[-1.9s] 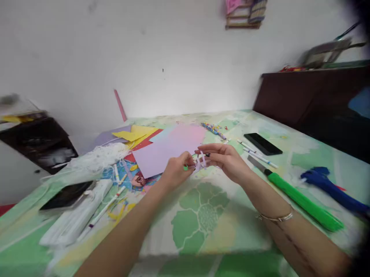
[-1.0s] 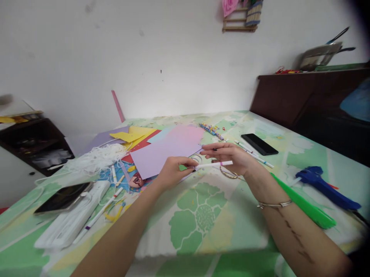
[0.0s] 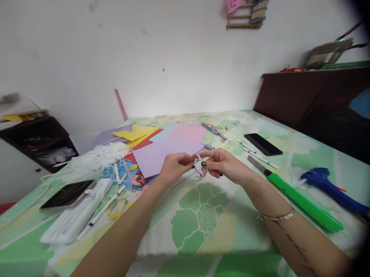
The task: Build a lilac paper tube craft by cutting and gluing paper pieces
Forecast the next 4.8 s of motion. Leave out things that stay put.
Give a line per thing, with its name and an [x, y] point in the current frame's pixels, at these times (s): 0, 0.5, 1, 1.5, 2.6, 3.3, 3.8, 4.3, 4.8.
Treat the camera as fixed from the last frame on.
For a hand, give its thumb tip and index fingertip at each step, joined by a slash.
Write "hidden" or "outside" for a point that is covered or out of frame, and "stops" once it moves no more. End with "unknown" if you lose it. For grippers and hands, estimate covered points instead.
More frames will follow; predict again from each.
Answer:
white marker with purple band: [198, 161] [200, 165] [205, 162] [214, 169] [202, 153] [211, 173] [208, 159] [202, 158] [200, 156]
thin lilac paper strip: [200, 167] [207, 167] [203, 166] [218, 147] [198, 154] [209, 160] [208, 170] [204, 167] [208, 157]
left hand: [196, 165]/[196, 162] [193, 167]/[199, 164] [193, 164]/[201, 161] [193, 163]/[202, 163] [184, 155]/[190, 153] [188, 161]/[200, 165] [186, 155]/[198, 154] [182, 159]/[194, 148] [180, 160]/[195, 153]
right hand: [202, 165]/[192, 157] [205, 156]/[205, 167] [205, 176]/[203, 164] [223, 143]/[216, 135] [212, 155]/[208, 153] [212, 160]/[214, 163] [209, 177]/[213, 181] [210, 171]/[209, 176] [210, 168]/[197, 154]

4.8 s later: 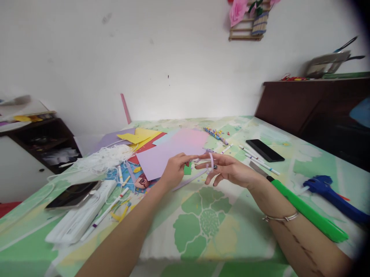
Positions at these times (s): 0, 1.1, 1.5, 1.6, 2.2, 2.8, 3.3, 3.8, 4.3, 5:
thin lilac paper strip: [211, 162] [210, 163] [202, 160] [201, 159] [207, 161] [207, 159] [203, 161] [201, 157] [200, 156] [203, 162]
left hand: [183, 164]/[198, 158] [187, 164]/[197, 159] [183, 164]/[195, 160] [183, 165]/[196, 162] [181, 164]/[194, 158] [182, 163]/[194, 158] [182, 165]/[195, 160] [182, 162]/[191, 150] [184, 161]/[189, 156] [196, 164]/[193, 161]
right hand: [213, 173]/[200, 158] [225, 169]/[207, 149] [222, 176]/[211, 141] [222, 174]/[211, 142] [224, 172]/[212, 142] [219, 165]/[210, 144] [218, 168]/[206, 152] [212, 162]/[208, 150] [215, 158]/[211, 148] [222, 157]/[216, 155]

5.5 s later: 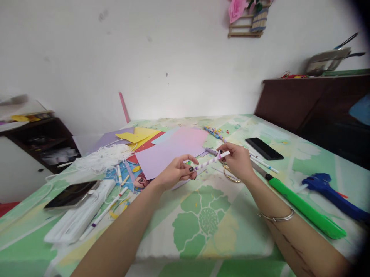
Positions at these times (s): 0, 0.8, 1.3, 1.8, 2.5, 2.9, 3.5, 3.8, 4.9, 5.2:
white marker with purple band: [211, 162] [202, 156] [202, 157] [204, 157] [207, 158] [207, 158] [204, 159] stops
thin lilac paper strip: [205, 165] [200, 157] [201, 157] [204, 157] [206, 158] [206, 158] [203, 160] stops
left hand: [199, 168]/[198, 165] [186, 164]/[190, 158] [184, 162]/[189, 156] [190, 161]/[193, 157] [195, 166]/[198, 165] [197, 165]/[198, 164] [193, 168]/[196, 167] [192, 168]/[195, 168] [190, 170]/[195, 173] [191, 170]/[195, 171]
right hand: [225, 154]/[217, 152] [214, 151]/[212, 149] [215, 151]/[213, 154] [216, 154]/[218, 156] [222, 152]/[219, 150] [223, 152]/[220, 149] [228, 160]/[217, 151] [219, 158]/[214, 151] [218, 152]/[215, 153] [217, 153]/[216, 154]

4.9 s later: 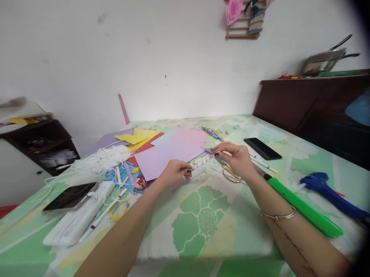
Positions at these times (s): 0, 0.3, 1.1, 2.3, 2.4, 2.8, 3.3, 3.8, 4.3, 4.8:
left hand: [189, 171]/[194, 174] [191, 171]/[194, 172] [190, 165]/[194, 166] [187, 162]/[189, 164] [188, 163]/[189, 164] [194, 168]/[194, 168] [192, 167]/[194, 166] [187, 160]/[190, 162] [186, 164]/[192, 162] [186, 164]/[192, 163]
right hand: [216, 153]/[213, 154] [216, 153]/[215, 155] [220, 159]/[216, 154] [218, 149]/[219, 149] [216, 151]/[217, 151] [217, 151]/[215, 150] [215, 150]/[215, 150] [214, 160]/[212, 157] [215, 167]/[208, 165] [215, 172]/[204, 171]

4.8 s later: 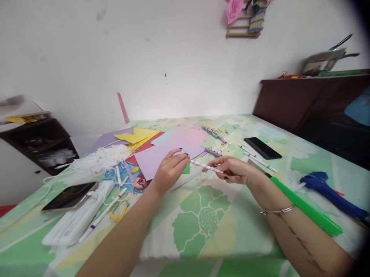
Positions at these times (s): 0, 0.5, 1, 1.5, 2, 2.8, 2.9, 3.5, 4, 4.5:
white marker with purple band: [205, 166] [206, 165] [206, 163] [203, 156] [206, 150] [192, 160] [190, 159] [192, 160] stops
thin lilac paper strip: [205, 166] [206, 165] [205, 163] [199, 158] [201, 159] [244, 135] [254, 131] [238, 138] [241, 132] [206, 157]
lilac paper tube with dark dots: [213, 153] [213, 153] [213, 153] [213, 153] [213, 153] [213, 153] [213, 153] [235, 157] [235, 143] [216, 175]
left hand: [187, 164]/[192, 162] [186, 163]/[191, 161] [186, 163]/[191, 160] [188, 162]/[194, 160] [194, 165]/[192, 153] [185, 164]/[185, 161] [182, 162]/[182, 159] [216, 144]/[208, 148] [216, 130]/[214, 134] [197, 148]/[198, 149]
right hand: [215, 172]/[204, 170] [215, 169]/[202, 168] [217, 167]/[202, 166] [215, 161]/[213, 163] [212, 163]/[209, 153] [246, 134]/[247, 134] [254, 130]/[255, 131] [240, 139]/[236, 134] [241, 140]/[238, 138] [207, 160]/[206, 165]

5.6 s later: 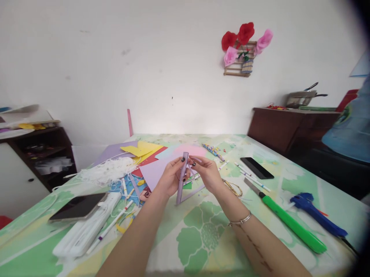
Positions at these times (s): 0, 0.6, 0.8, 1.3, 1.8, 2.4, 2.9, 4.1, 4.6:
thin lilac paper strip: [191, 165] [198, 164] [197, 165] [199, 165] [198, 166] [199, 167] [199, 167] [199, 169] [197, 161]
lilac paper tube with dark dots: [182, 178] [195, 179] [194, 178] [193, 179] [193, 179] [194, 180] [194, 179] [196, 180] [203, 176]
left hand: [187, 159]/[191, 160] [198, 165]/[198, 162] [196, 165]/[195, 162] [196, 166]/[194, 163] [196, 165]/[193, 162] [198, 168]/[197, 165] [198, 168]/[196, 165] [199, 169]/[196, 168] [192, 162]/[187, 160]
right hand: [192, 164]/[190, 156] [200, 161]/[198, 158] [198, 162]/[195, 159] [199, 162]/[202, 163] [199, 162]/[197, 162] [200, 163]/[197, 164] [199, 164]/[199, 164] [198, 165]/[196, 165] [206, 160]/[207, 161]

